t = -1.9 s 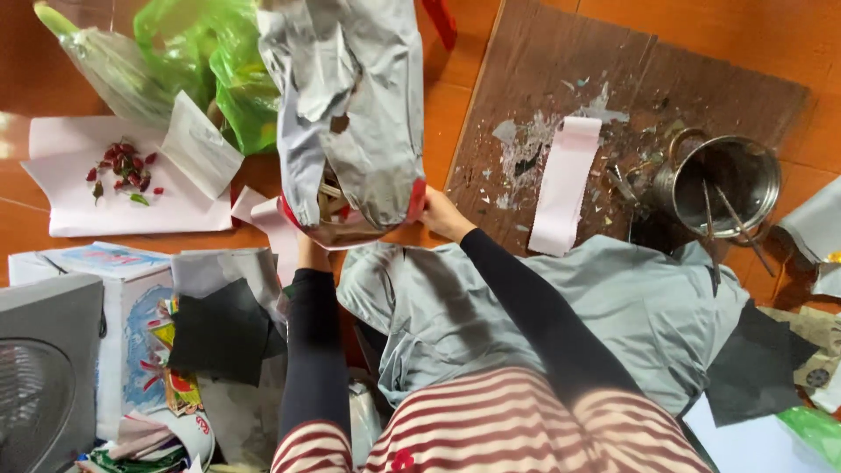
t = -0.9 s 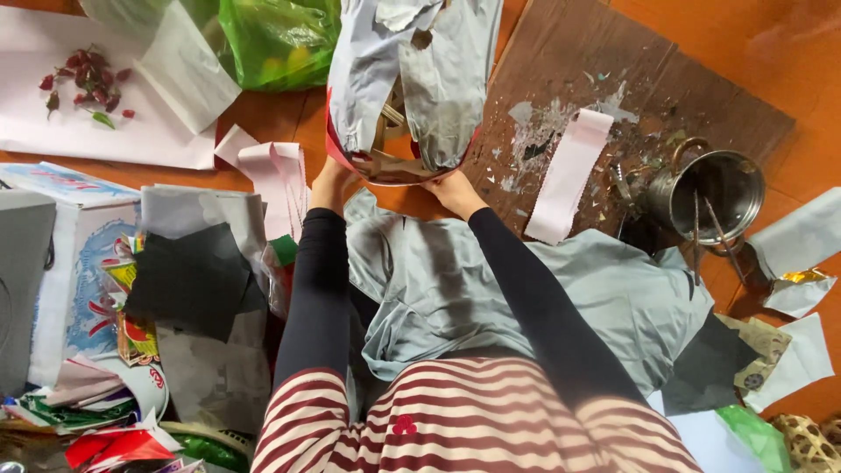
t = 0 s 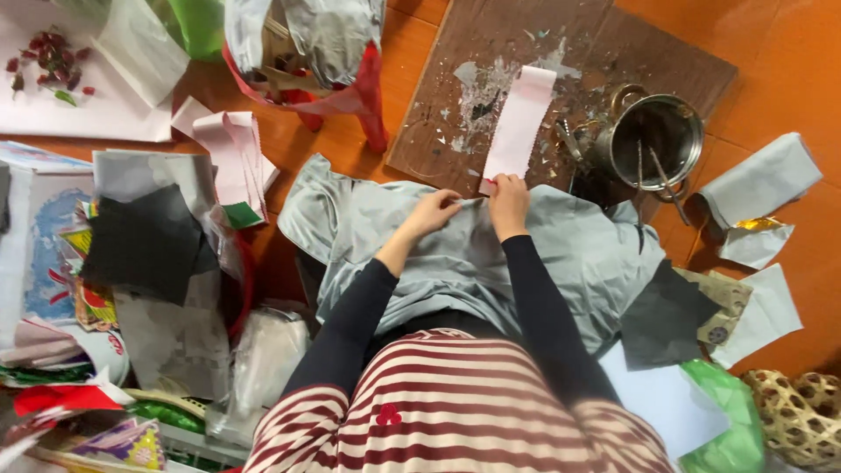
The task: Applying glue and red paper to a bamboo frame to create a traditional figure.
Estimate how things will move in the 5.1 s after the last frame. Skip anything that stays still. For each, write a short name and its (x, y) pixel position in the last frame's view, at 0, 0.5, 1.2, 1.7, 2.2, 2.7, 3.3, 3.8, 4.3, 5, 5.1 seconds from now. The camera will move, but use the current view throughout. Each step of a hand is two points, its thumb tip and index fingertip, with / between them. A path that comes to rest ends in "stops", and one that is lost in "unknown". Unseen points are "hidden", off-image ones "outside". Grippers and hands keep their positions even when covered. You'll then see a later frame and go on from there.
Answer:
red paper strip with white back: (519, 127) (480, 156) (471, 148) (471, 151) (465, 150) (472, 143) (466, 145) (475, 141) (475, 150) (390, 137) (363, 117)
wooden glue stick: (640, 177) (640, 177) (630, 160) (560, 175) (483, 144) (488, 226) (477, 119) (477, 117) (675, 165) stops
left hand: (461, 203)/(460, 196) (460, 187)/(465, 181) (464, 181)/(464, 175) (463, 179)/(465, 174) (460, 189)/(467, 181) (459, 180)/(472, 178) (458, 178)/(467, 176) (455, 198)/(462, 177) (464, 196)/(465, 188) (319, 152)/(316, 142) (275, 133)/(275, 125)
right hand: (493, 185)/(494, 181) (625, 178)/(640, 165) (615, 187)/(613, 185) (563, 188)/(556, 176) (505, 182)/(498, 162) (515, 265)/(507, 248) (490, 161)/(482, 138) (488, 157)/(480, 136) (675, 181)/(663, 168) (474, 136)/(473, 126) (458, 115)/(457, 106)

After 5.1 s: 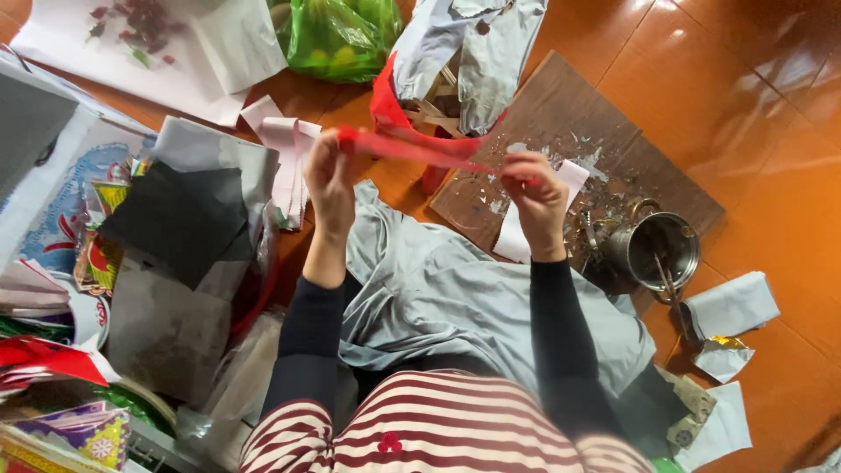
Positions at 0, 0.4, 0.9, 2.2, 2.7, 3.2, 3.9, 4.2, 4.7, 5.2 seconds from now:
red paper strip with white back: (427, 155) (432, 126) (437, 115) (435, 113) (409, 109) stops
red paper strip with white back: (515, 229) (515, 229) (515, 229) (515, 229) (515, 229) (515, 229) (487, 209) (470, 208) (479, 212) (475, 214)
wooden glue stick: (665, 281) (665, 281) (665, 281) (665, 281) (665, 281) (665, 281) (652, 275) (620, 258) (567, 265) (498, 188)
left hand: (348, 145)/(351, 138) (354, 63)/(364, 58) (369, 50)/(380, 60) (381, 91)/(385, 52) (312, 86)/(318, 53) (457, 236)/(456, 228) (463, 230)/(457, 229) (450, 235)/(457, 228) (459, 226)/(466, 228) (465, 240)/(470, 238)
right hand: (500, 180)/(502, 172) (500, 128)/(497, 121) (503, 112)/(497, 109) (471, 131)/(501, 86) (490, 154)/(505, 122) (595, 261)/(589, 260) (657, 299)/(662, 294) (602, 294)/(615, 291) (571, 266)/(560, 258) (508, 232)/(503, 213)

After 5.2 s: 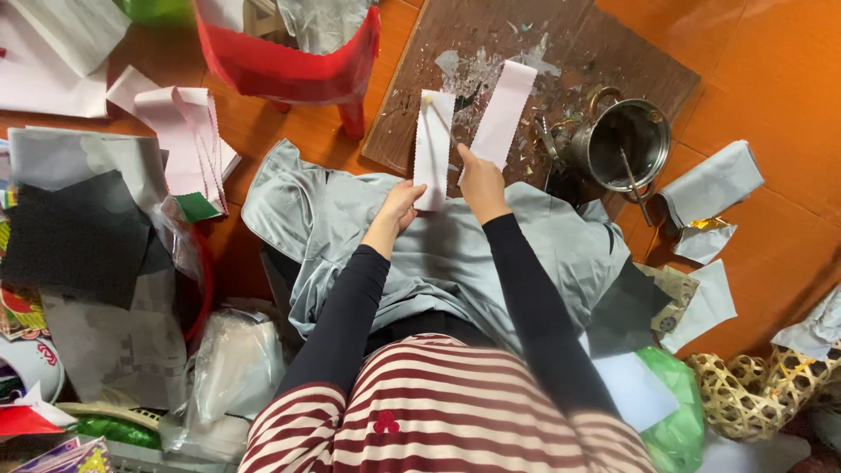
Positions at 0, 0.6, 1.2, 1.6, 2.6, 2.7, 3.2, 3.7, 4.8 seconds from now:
red paper strip with white back: (432, 150) (441, 141) (437, 147) (435, 145) (390, 163) (347, 140) (289, 20) (294, 4) (307, 3)
wooden glue stick: (445, 126) (449, 227) (440, 120) (458, 134) (625, 176) stops
left hand: (427, 183)/(433, 179) (427, 178)/(439, 179) (425, 183)/(434, 183) (413, 202)/(418, 180) (328, 160)/(321, 146) (253, 142)/(245, 128) outside/(166, 7) outside outside
right hand: (469, 167)/(460, 148) (472, 267)/(466, 251) (456, 161)/(451, 148) (470, 172)/(469, 156) (444, 158)/(442, 142) (443, 128)/(435, 112) (417, 30)/(393, 38) (392, 15)/(376, 12) (390, 15)/outside

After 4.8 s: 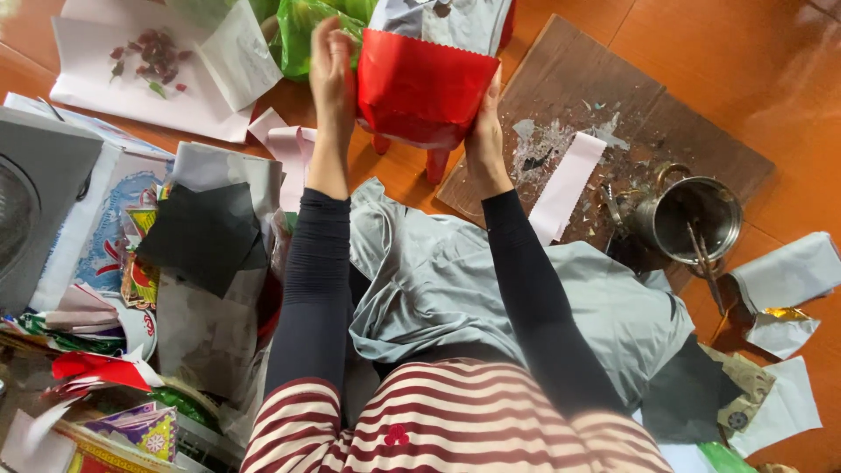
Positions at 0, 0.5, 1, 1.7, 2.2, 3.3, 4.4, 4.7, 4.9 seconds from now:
red paper strip with white back: (566, 185) (566, 185) (566, 185) (580, 191) (560, 197) (506, 198) stops
wooden glue stick: (699, 252) (699, 252) (699, 252) (699, 252) (699, 252) (660, 229) (508, 271) (542, 264) (526, 196)
left hand: (337, 34)/(345, 21) (374, 76)/(368, 34) (338, 66)/(346, 36) (490, 237)/(495, 235) (533, 227)/(532, 220) (493, 228)/(500, 224) (486, 226)/(497, 217) stops
right hand: (492, 92)/(501, 63) (471, 104)/(503, 57) (499, 93)/(505, 55) (542, 236)/(545, 232) (540, 252)/(545, 234) (634, 255)/(618, 247) (530, 308)/(524, 293) (557, 304)/(555, 287) (536, 245)/(533, 217)

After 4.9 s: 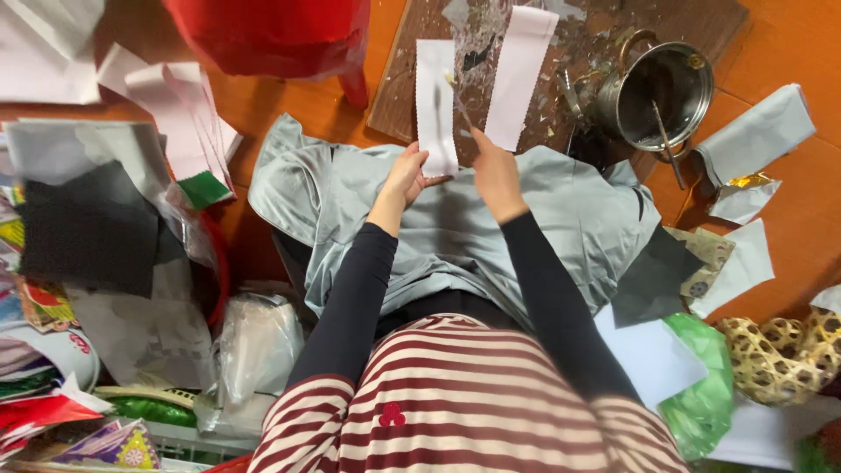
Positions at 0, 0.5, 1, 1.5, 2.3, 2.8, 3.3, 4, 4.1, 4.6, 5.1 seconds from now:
red paper strip with white back: (436, 108) (435, 112) (454, 139) (432, 146) outside outside outside outside stops
red paper strip with white back: (519, 76) (519, 76) (519, 76) (519, 76) (519, 76) (519, 76) (519, 76) (519, 76) (519, 76) (513, 85) (538, 91)
wooden glue stick: (461, 105) (566, 108) (648, 129) stops
left hand: (427, 152)/(436, 136) (428, 159)/(434, 144) (435, 172)/(443, 158) (415, 145)/(419, 132) outside outside outside outside outside (402, 164)/(409, 158) (468, 175)/(471, 118)
right hand: (483, 160)/(473, 127) (550, 152)/(558, 113) (472, 196)/(456, 174) (438, 142)/(434, 113) outside outside outside outside (394, 54)/(398, 13) (480, 149)/(488, 133) (501, 124)/(505, 122)

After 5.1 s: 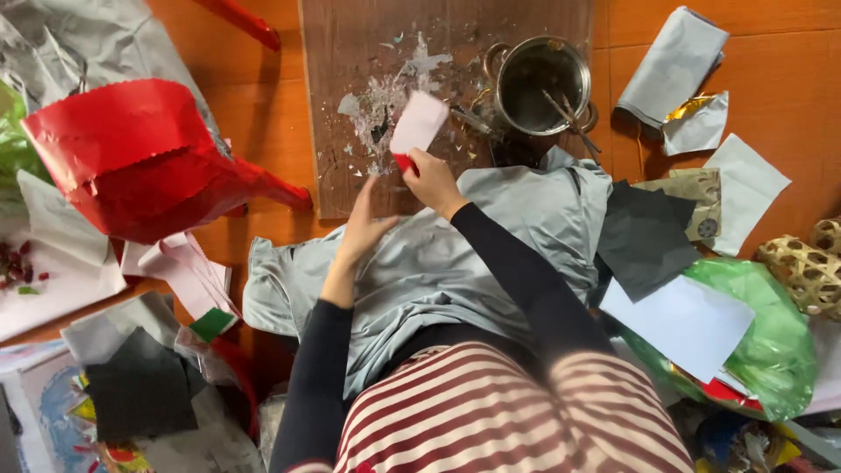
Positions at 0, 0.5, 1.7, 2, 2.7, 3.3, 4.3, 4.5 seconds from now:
red paper strip with white back: (417, 129) (406, 158) (386, 183) (371, 178) (352, 189) (347, 180) (347, 192) (349, 200)
wooden glue stick: (565, 116) (565, 116) (499, 136) (410, 168) (388, 190) (424, 239) (536, 102) (525, 124)
left hand: (397, 218)/(375, 173) (408, 199)/(397, 178) (372, 208)/(372, 200) (369, 205)/(378, 197) (382, 219)/(381, 201) (377, 212)/(381, 195) (375, 224)/(376, 202) (376, 228)/(378, 206)
right hand: (407, 165)/(410, 162) (468, 128)/(470, 110) (500, 161)/(482, 163) (443, 186)/(435, 179) (420, 212)/(413, 204) (470, 268)/(457, 253) (559, 138)/(556, 121) (470, 202)/(460, 191)

